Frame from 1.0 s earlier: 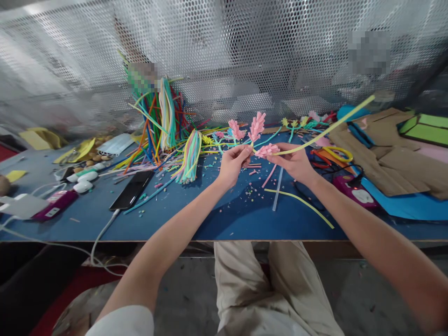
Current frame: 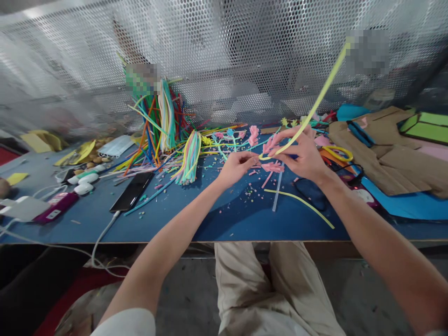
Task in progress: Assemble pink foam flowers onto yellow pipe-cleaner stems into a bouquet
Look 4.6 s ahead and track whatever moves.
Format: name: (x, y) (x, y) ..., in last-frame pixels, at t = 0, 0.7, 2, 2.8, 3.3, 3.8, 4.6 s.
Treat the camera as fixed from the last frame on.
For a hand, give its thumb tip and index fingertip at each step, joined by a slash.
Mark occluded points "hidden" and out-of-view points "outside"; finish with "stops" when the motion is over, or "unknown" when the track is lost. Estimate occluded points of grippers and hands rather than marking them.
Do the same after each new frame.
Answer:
pink flower sprig: (265, 149) (265, 153) (272, 154) (271, 157) (272, 170) (270, 181) (274, 179)
long yellow pipe cleaner: (314, 112) (323, 182) (263, 220) (291, 207) (294, 231) (328, 237) (330, 147)
left hand: (261, 158)/(260, 162) (259, 165)/(261, 168) (262, 169)/(265, 166) (262, 166)/(260, 165) (260, 176)/(265, 176) (258, 194)/(264, 195) (260, 184)/(265, 178)
right hand: (273, 156)/(268, 154) (267, 166)/(264, 160) (264, 163)/(266, 161) (268, 161)/(272, 164) (269, 167)/(267, 172) (266, 185)/(267, 188) (267, 193)/(270, 194)

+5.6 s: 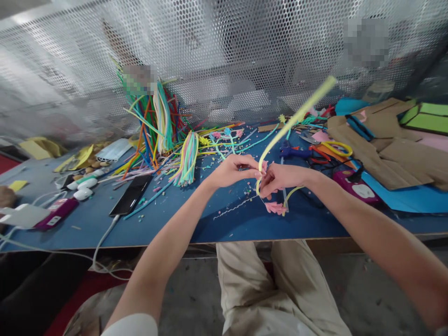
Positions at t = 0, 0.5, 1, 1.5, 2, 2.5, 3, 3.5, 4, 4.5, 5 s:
pink flower sprig: (270, 191) (261, 202) (253, 186) (257, 181) (276, 150) (286, 137) (279, 144) (265, 151) (263, 141) (260, 145) (258, 141)
long yellow pipe cleaner: (288, 125) (266, 160) (255, 153) (257, 165) (238, 151) (244, 151) (227, 161) (216, 164) (218, 169) (225, 177) (229, 181)
left hand: (260, 177)/(261, 175) (265, 176)/(263, 176) (255, 160)/(253, 162) (259, 174)/(254, 174) (240, 149)/(231, 156) (251, 152)/(244, 159) (256, 159)/(254, 146) (249, 155)/(253, 154) (245, 151)/(250, 150) (247, 156)/(250, 157) (250, 155)/(252, 153)
right hand: (262, 197)/(265, 198) (257, 213)/(257, 214) (251, 201)/(253, 203) (253, 192)/(251, 195) (267, 155)/(266, 159) (280, 140)/(279, 141) (272, 149)/(271, 151) (269, 147)/(272, 141) (264, 147)/(263, 145) (275, 140)/(276, 129) (260, 155)/(261, 154)

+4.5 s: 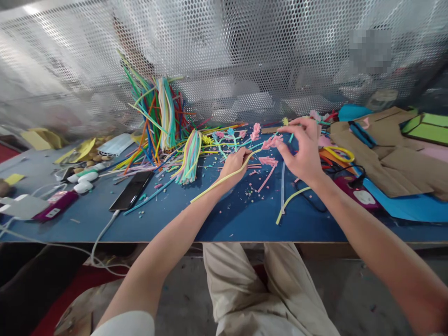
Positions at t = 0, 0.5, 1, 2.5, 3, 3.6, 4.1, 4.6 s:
pink flower sprig: (264, 147) (263, 142) (273, 146) (271, 145) (271, 147) (268, 145) (258, 139) (266, 146)
long yellow pipe cleaner: (227, 176) (231, 180) (235, 184) (242, 196) (281, 189) (296, 185) (283, 152) (282, 159)
left hand: (250, 157)/(253, 158) (253, 156)/(255, 154) (258, 163)/(259, 161) (260, 161)/(262, 157) (260, 160)/(260, 160) (260, 158)/(259, 160) (254, 153)/(254, 157) (261, 159)/(258, 164)
right hand: (280, 142)/(281, 131) (264, 157)/(264, 156) (265, 153)/(264, 153) (264, 153)/(268, 160) (263, 154)/(271, 164) (266, 152)/(265, 160) (272, 156)/(273, 155) (270, 160)/(271, 160)

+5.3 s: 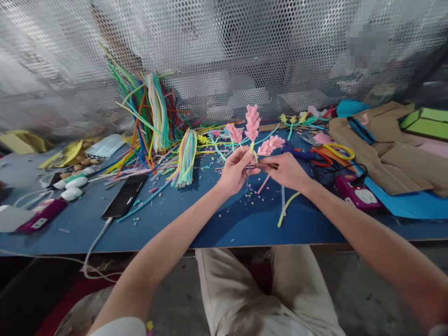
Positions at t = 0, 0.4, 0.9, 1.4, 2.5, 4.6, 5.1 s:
pink flower sprig: (253, 138) (251, 139) (245, 136) (235, 139) (266, 158) (231, 134) (224, 134)
long yellow pipe cleaner: (270, 166) (278, 177) (280, 160) (279, 165) (294, 153) (275, 173) (276, 160)
left hand: (255, 154)/(251, 153) (253, 152)/(250, 157) (246, 148)/(247, 152) (247, 150)/(244, 151) (271, 175)/(267, 179) (242, 147)/(240, 145) (236, 143)/(236, 144)
right hand: (259, 166)/(258, 173) (259, 171)/(255, 173) (271, 161)/(262, 158) (269, 161)/(262, 165) (280, 161)/(277, 162) unknown

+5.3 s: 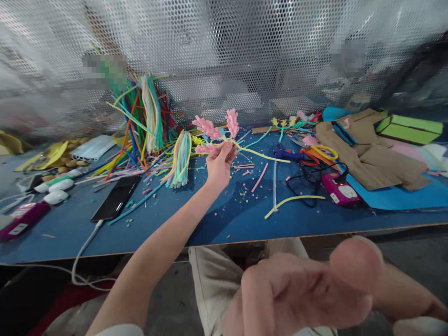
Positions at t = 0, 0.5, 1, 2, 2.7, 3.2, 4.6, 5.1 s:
pink flower sprig: (218, 135) (220, 135) (225, 136) (232, 137) (242, 139) (236, 137) (228, 136) (255, 150)
long yellow pipe cleaner: (260, 155) (261, 154) (265, 154) (266, 144) (286, 122) hidden (259, 161) (277, 139)
left hand: (231, 143)/(230, 144) (233, 144)/(232, 146) (236, 146)/(235, 148) (242, 151)/(242, 154) (248, 154)/(247, 156) (245, 154)/(245, 156) (239, 147)/(237, 151) (258, 168)/(257, 168)

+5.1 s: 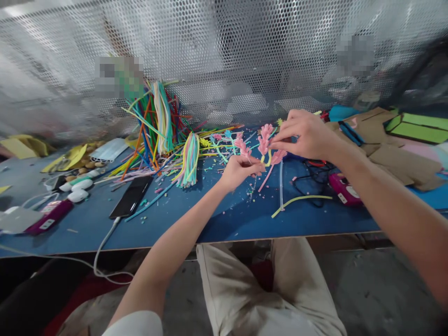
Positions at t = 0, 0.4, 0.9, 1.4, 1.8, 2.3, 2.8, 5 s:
pink flower sprig: (262, 150) (251, 142) (254, 144) (247, 139) (233, 135) (250, 139) (255, 142) (244, 137)
long yellow pipe cleaner: (283, 140) (280, 152) (299, 139) (276, 148) (256, 158) (258, 148) (244, 138) (266, 121)
left hand: (265, 167)/(264, 168) (258, 160)/(255, 163) (259, 160)/(257, 162) (254, 155)/(253, 158) (239, 143)/(241, 145) (251, 150)/(252, 150) (256, 154)/(255, 155) (241, 147)/(241, 152)
right hand: (271, 147)/(270, 148) (265, 159)/(266, 160) (272, 149)/(273, 151) (260, 155)/(262, 158) (250, 158)/(247, 161) (261, 155)/(252, 148) (256, 157)/(250, 160) (315, 152)/(317, 146)

